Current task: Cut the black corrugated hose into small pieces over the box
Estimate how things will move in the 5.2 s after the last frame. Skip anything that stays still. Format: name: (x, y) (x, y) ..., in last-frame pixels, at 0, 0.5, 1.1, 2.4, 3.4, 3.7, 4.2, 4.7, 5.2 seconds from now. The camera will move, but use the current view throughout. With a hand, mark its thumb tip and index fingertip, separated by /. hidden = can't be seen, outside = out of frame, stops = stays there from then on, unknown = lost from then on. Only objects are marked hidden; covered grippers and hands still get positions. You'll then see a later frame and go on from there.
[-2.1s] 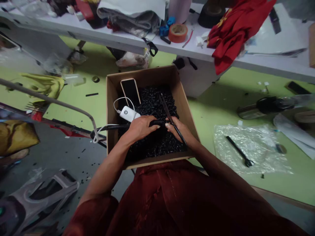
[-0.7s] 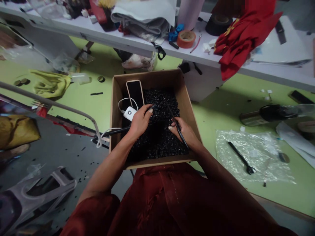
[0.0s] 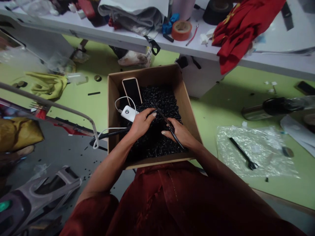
left hand: (155, 113)/(157, 110) (159, 116)/(161, 116) (158, 115)/(161, 117) (156, 115)/(157, 111) (159, 117)/(160, 112) (156, 119)/(157, 113) (155, 114)/(156, 111) (158, 115)/(160, 116) (159, 115)/(160, 118)
right hand: (163, 133)/(165, 121) (163, 133)/(163, 121) (170, 130)/(167, 127) (163, 132)/(165, 120) (170, 128)/(167, 127) (170, 127)/(168, 124) (166, 129)/(166, 121) (165, 130)/(164, 122) (170, 130)/(167, 128)

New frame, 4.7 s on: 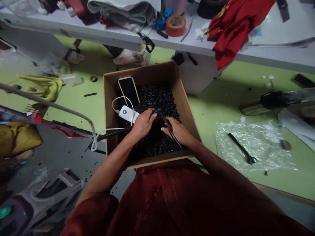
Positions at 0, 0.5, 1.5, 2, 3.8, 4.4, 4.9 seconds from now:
black-handled scissors: (167, 124) (168, 124) (170, 117) (171, 118) (170, 121) (178, 129) (179, 135)
long black corrugated hose: (117, 132) (118, 133) (117, 130) (116, 129) (173, 134) (162, 124) (162, 126)
left hand: (155, 114)/(157, 115) (157, 114)/(158, 117) (153, 119)/(153, 113) (155, 121)/(153, 120) (175, 136)/(178, 132) (164, 125)/(163, 119) (162, 128)/(164, 124)
right hand: (163, 129)/(162, 121) (169, 129)/(166, 126) (168, 124)/(167, 120) (167, 123)/(167, 124) (166, 128)/(163, 122) (173, 139)/(173, 128) (173, 143)/(171, 128)

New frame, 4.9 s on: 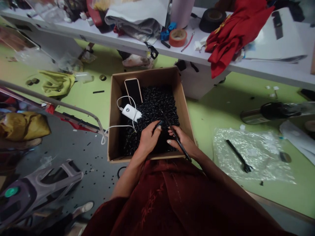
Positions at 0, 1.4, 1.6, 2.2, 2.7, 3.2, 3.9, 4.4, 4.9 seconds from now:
long black corrugated hose: (160, 125) (160, 125) (160, 125) (163, 121) (161, 118) (162, 118) (163, 119) (163, 120) (143, 149)
left hand: (159, 127)/(162, 123) (160, 127)/(162, 125) (161, 128)/(163, 125) (162, 124)/(165, 123) (164, 120)/(164, 119) (165, 119)/(166, 117) (165, 121)/(166, 122) (165, 121)/(167, 121) (164, 121)/(166, 118)
right hand: (168, 141)/(169, 127) (172, 139)/(169, 136) (172, 138)/(170, 136) (171, 136)/(170, 128) (170, 137)/(169, 126) (169, 136)/(169, 125) (169, 135)/(169, 125) (172, 134)/(171, 131) (172, 133)/(171, 131)

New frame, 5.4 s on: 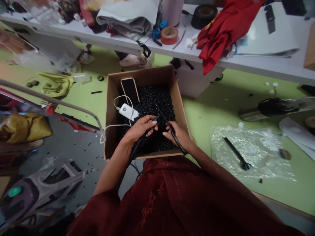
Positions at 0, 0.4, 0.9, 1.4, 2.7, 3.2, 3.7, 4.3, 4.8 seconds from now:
left hand: (158, 122)/(159, 121) (157, 121)/(159, 118) (157, 121)/(159, 117) (156, 122)/(159, 120) (156, 120)/(156, 118) (156, 121)/(157, 119) (157, 122)/(158, 121) (157, 123)/(155, 127) (159, 123)/(157, 127)
right hand: (164, 134)/(165, 125) (163, 136)/(164, 124) (162, 137)/(164, 124) (167, 134)/(165, 130) (163, 135)/(164, 126) (162, 137)/(164, 125) (163, 134)/(164, 127) (168, 135)/(166, 132) (168, 132)/(166, 130)

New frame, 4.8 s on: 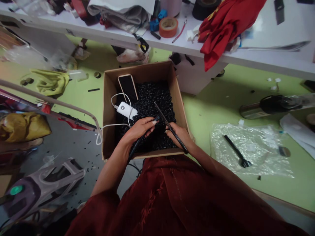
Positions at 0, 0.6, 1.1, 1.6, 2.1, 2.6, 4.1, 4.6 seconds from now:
black-handled scissors: (170, 127) (170, 126) (170, 125) (171, 123) (171, 123) (169, 124) (165, 121) (167, 119)
long black corrugated hose: (134, 146) (135, 146) (134, 144) (132, 144) (130, 141) (127, 143) (126, 147) (125, 150)
left hand: (157, 122)/(156, 126) (156, 122)/(159, 123) (153, 115)/(157, 121) (148, 117)/(155, 116) (148, 106)/(151, 103) (146, 112)/(151, 107) (145, 117)/(146, 107) (144, 112)/(147, 112)
right hand: (168, 131)/(166, 129) (166, 131)/(165, 127) (164, 130)/(164, 125) (166, 128)/(166, 123) (166, 129)/(166, 124) (164, 130)/(164, 124) (160, 125)/(163, 117) (163, 123)/(165, 119)

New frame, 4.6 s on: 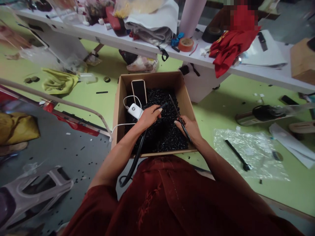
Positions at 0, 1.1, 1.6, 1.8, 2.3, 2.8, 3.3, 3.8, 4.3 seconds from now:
long black corrugated hose: (141, 145) (141, 140) (142, 139) (142, 139) (142, 139) (141, 139) (143, 136) stops
right hand: (176, 122)/(177, 119) (178, 120)/(178, 113) (173, 125)/(172, 118) (174, 124)/(173, 118) (175, 122)/(175, 117) (175, 123)/(175, 118) (173, 124)/(173, 120) (173, 125)/(171, 121) (173, 127)/(170, 123)

